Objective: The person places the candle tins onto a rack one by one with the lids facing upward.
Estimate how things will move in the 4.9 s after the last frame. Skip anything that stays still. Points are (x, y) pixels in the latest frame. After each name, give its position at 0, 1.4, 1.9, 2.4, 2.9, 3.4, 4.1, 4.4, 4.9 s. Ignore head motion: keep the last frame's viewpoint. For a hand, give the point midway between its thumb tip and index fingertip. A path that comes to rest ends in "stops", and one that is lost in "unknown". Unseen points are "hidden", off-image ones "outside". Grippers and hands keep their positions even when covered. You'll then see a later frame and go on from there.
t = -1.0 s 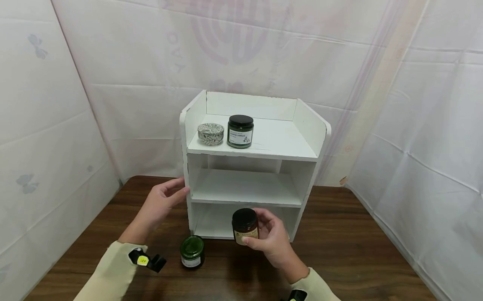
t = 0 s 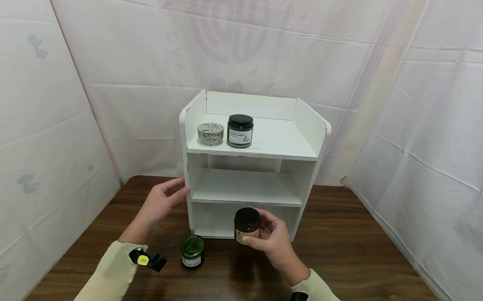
amber candle jar with black lid and tan label: (248, 226) (251, 219) (253, 216) (258, 209) (260, 202) (263, 193) (267, 178) (269, 170) (270, 158)
right hand: (239, 227) (243, 219) (246, 215) (250, 210) (252, 203) (256, 192) (259, 177) (262, 169) (263, 156)

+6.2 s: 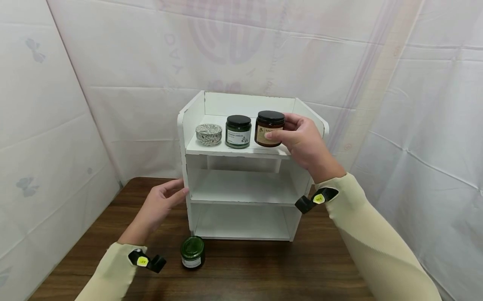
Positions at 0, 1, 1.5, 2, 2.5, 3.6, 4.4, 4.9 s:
right hand: (263, 127) (260, 129) (260, 132) (260, 133) (260, 132) (274, 159) (257, 200) (243, 219)

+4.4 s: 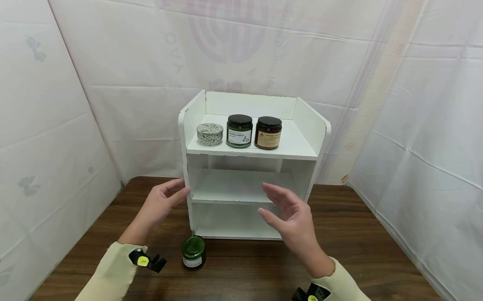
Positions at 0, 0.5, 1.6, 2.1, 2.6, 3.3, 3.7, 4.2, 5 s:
right hand: (258, 200) (244, 219) (208, 245) (196, 248) (188, 249) (183, 251) stops

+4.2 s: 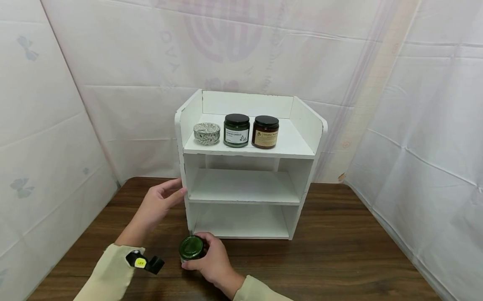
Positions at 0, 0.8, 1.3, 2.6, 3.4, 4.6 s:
green candle jar with black lid and white label: (192, 252) (196, 251) (200, 248) (215, 241) (223, 237) (234, 226)
right hand: (179, 253) (182, 252) (186, 250) (202, 242) (211, 238) (227, 225)

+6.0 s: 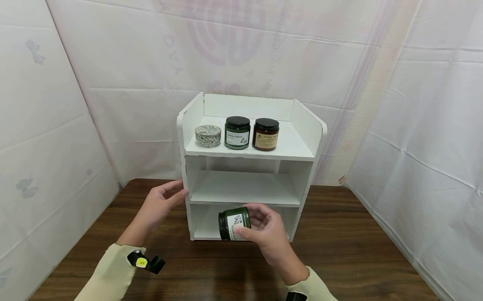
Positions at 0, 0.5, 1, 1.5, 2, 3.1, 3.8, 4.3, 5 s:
green candle jar with black lid and white label: (235, 224) (237, 221) (239, 220) (241, 216) (241, 216) (244, 214) stops

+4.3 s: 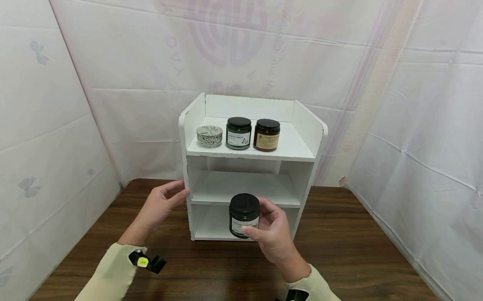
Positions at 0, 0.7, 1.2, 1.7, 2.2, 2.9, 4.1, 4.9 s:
green candle jar with black lid and white label: (244, 216) (247, 214) (251, 209) (257, 201) (270, 186) (285, 162) (294, 142) (294, 138)
right hand: (237, 216) (239, 214) (244, 209) (250, 202) (263, 187) (278, 162) (286, 139) (288, 139)

